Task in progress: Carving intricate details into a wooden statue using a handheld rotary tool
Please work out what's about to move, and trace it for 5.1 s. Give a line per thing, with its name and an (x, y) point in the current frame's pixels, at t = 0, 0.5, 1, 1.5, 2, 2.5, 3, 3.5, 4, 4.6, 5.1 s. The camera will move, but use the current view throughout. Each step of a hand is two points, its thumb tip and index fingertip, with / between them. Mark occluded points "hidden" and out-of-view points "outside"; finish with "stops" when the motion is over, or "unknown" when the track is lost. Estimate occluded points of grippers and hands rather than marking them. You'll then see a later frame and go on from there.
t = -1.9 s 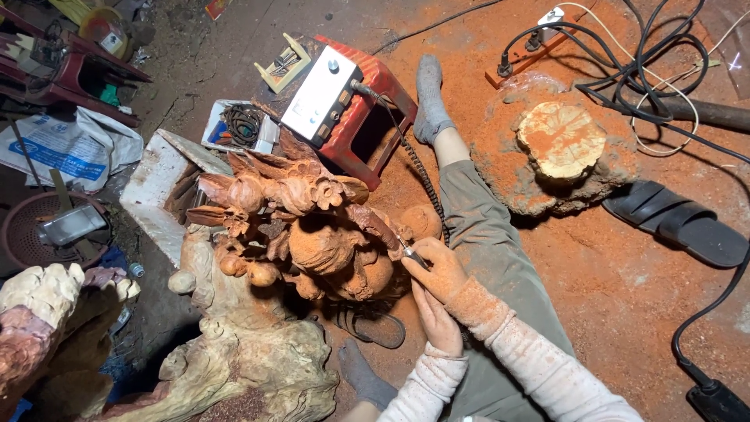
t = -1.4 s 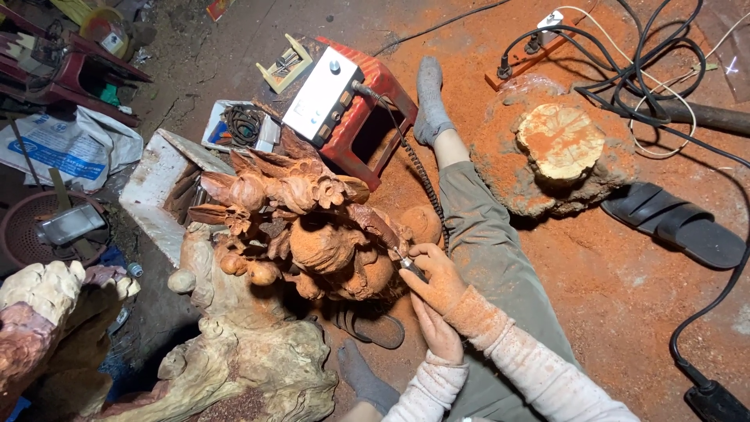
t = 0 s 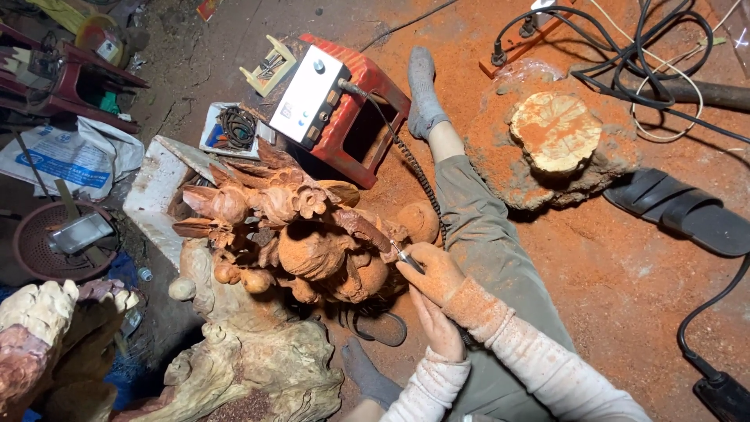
black rotary tool handpiece: (414, 266) (411, 285) (416, 276) (412, 277) (417, 274) (410, 278) (409, 272) (410, 273) (409, 272) (415, 265) (414, 278)
left hand: (427, 300)/(415, 278) (416, 309)/(403, 283) (430, 300)/(415, 277) (421, 298)/(410, 274) (422, 301)/(413, 274) (420, 298)/(408, 272) (414, 298)/(403, 271) (421, 295)/(407, 269) (416, 295)/(401, 269) (424, 289)/(410, 265) (423, 299)/(408, 273)
right hand: (403, 267)/(406, 259) (401, 289)/(406, 284) (408, 277)/(421, 277) (403, 276)/(436, 281) (414, 271)/(435, 276) (402, 274)/(420, 278) (408, 268)/(428, 271) (404, 270)/(424, 272) (407, 266)/(427, 269) (410, 260)/(434, 263) (409, 274)/(428, 278)

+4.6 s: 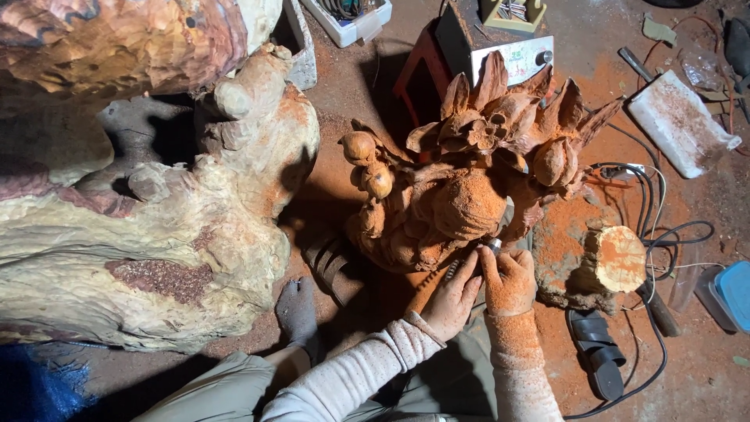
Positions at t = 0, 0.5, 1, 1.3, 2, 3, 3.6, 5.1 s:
left hand: (479, 283)/(481, 253) (474, 290)/(477, 259) (476, 284)/(478, 256) (477, 287)/(485, 254) (472, 289)/(476, 258) (467, 295)/(471, 259) (465, 291)/(465, 258) (467, 298)/(473, 264)
right hand: (483, 250)/(490, 268) (477, 260)/(485, 277) (479, 254)/(491, 275) (484, 258)/(487, 267) (475, 259)/(486, 275) (477, 262)/(484, 270) (473, 258)/(482, 261) (480, 267)/(483, 270)

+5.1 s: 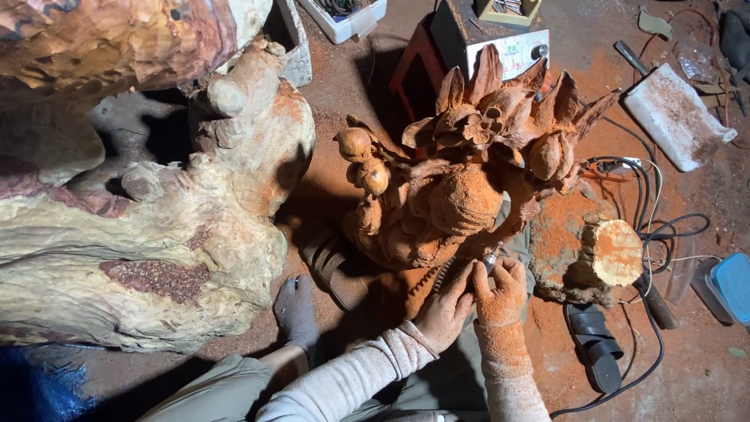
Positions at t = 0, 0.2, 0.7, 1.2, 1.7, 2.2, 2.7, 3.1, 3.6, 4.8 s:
black rotary tool handpiece: (478, 271) (473, 269) (474, 270) (471, 270) (464, 272) (462, 274) (450, 294) (436, 297) (452, 258) (456, 256)
left hand: (468, 298)/(473, 263) (466, 294)/(466, 262) (465, 297)/(468, 262) (462, 294)/(463, 265) (455, 292)/(454, 262) (452, 295)/(450, 266) (451, 299)/(445, 262) (437, 302)/(440, 273) (458, 272)/(450, 239) (465, 267)/(459, 234)
right hand: (480, 267)/(483, 269) (473, 262)/(480, 275) (474, 264)/(480, 267) (468, 263)/(476, 268) (462, 263)/(467, 267) (463, 268)/(464, 266) (508, 290)/(500, 292) (456, 284)/(434, 288) (460, 237)/(446, 238) (456, 231)/(446, 241)

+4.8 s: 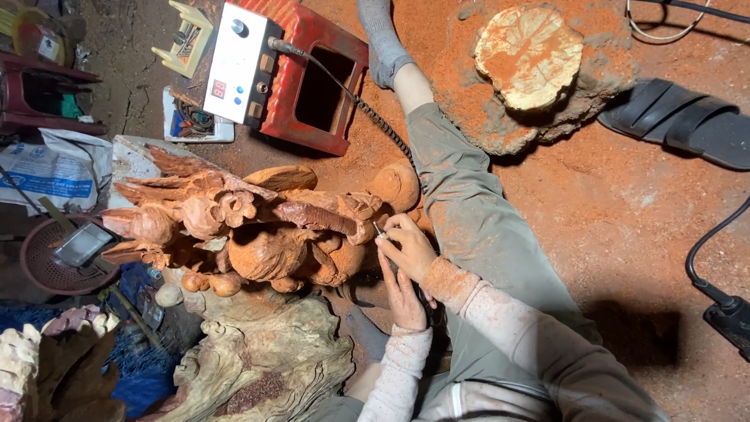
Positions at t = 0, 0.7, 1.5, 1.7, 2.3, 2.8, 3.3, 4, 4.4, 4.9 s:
left hand: (396, 270)/(374, 248) (398, 265)/(373, 245) (409, 268)/(384, 247) (409, 262)/(385, 241) (409, 272)/(385, 251) unknown

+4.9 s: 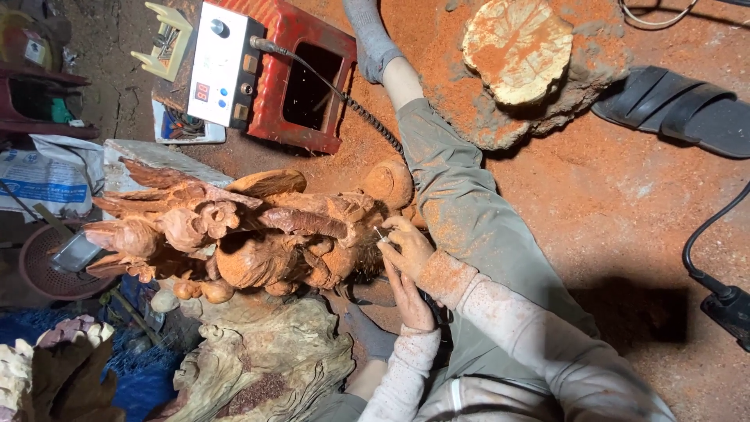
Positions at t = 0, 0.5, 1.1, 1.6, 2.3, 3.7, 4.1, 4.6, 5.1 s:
black rotary tool handpiece: (398, 260) (396, 250) (399, 261) (409, 256) (416, 262) (410, 260) (417, 267) (410, 257) (411, 261)
left hand: (407, 271)/(385, 251) (404, 262)/(384, 244) (406, 273)/(385, 254) (414, 251)/(387, 235) (422, 259)/(395, 242) (417, 262)/(392, 247) (417, 268)/(392, 251) (416, 257)/(392, 241) (418, 261)/(393, 245)
right hand: (379, 244)/(390, 248) (377, 237)/(387, 240) (378, 244)/(385, 243) (378, 228)/(387, 229) (383, 234)/(396, 238) (383, 236)/(397, 242) (388, 242)/(402, 246) (383, 233)/(392, 234) (386, 236)/(398, 240)

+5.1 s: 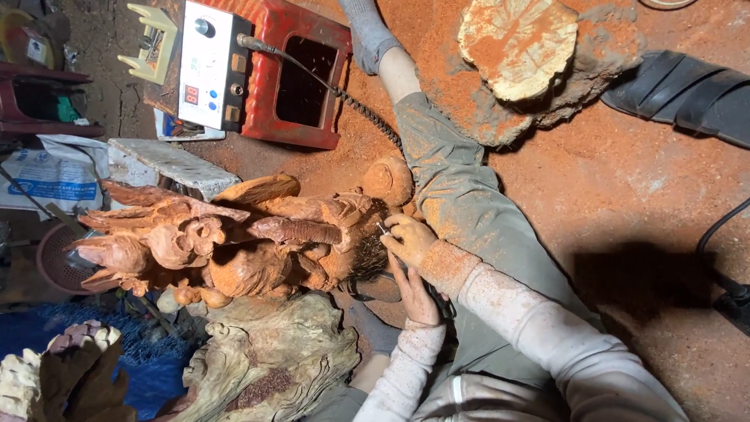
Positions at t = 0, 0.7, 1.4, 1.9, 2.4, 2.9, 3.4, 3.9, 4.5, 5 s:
black rotary tool handpiece: (408, 263) (412, 274) (411, 266) (414, 268) (416, 267) (425, 262) (429, 250) (430, 248) (434, 246) (438, 245)
left hand: (414, 263)/(389, 246) (410, 273)/(388, 256) (414, 267)/(393, 250) (416, 268)/(396, 250) (415, 272)/(394, 254) (439, 273)/(420, 253) (451, 260)/(427, 243) (456, 259)/(434, 240) (458, 257)/(438, 238) (471, 248)/(452, 231)
right hand: (382, 238)/(394, 241) (382, 245)/(395, 249) (382, 240)/(395, 242) (387, 244)/(398, 245) (392, 242)/(403, 244) (405, 256)/(411, 248) (413, 247)/(422, 243) (411, 251)/(422, 247) (414, 249)/(425, 247) (407, 253)/(416, 248)

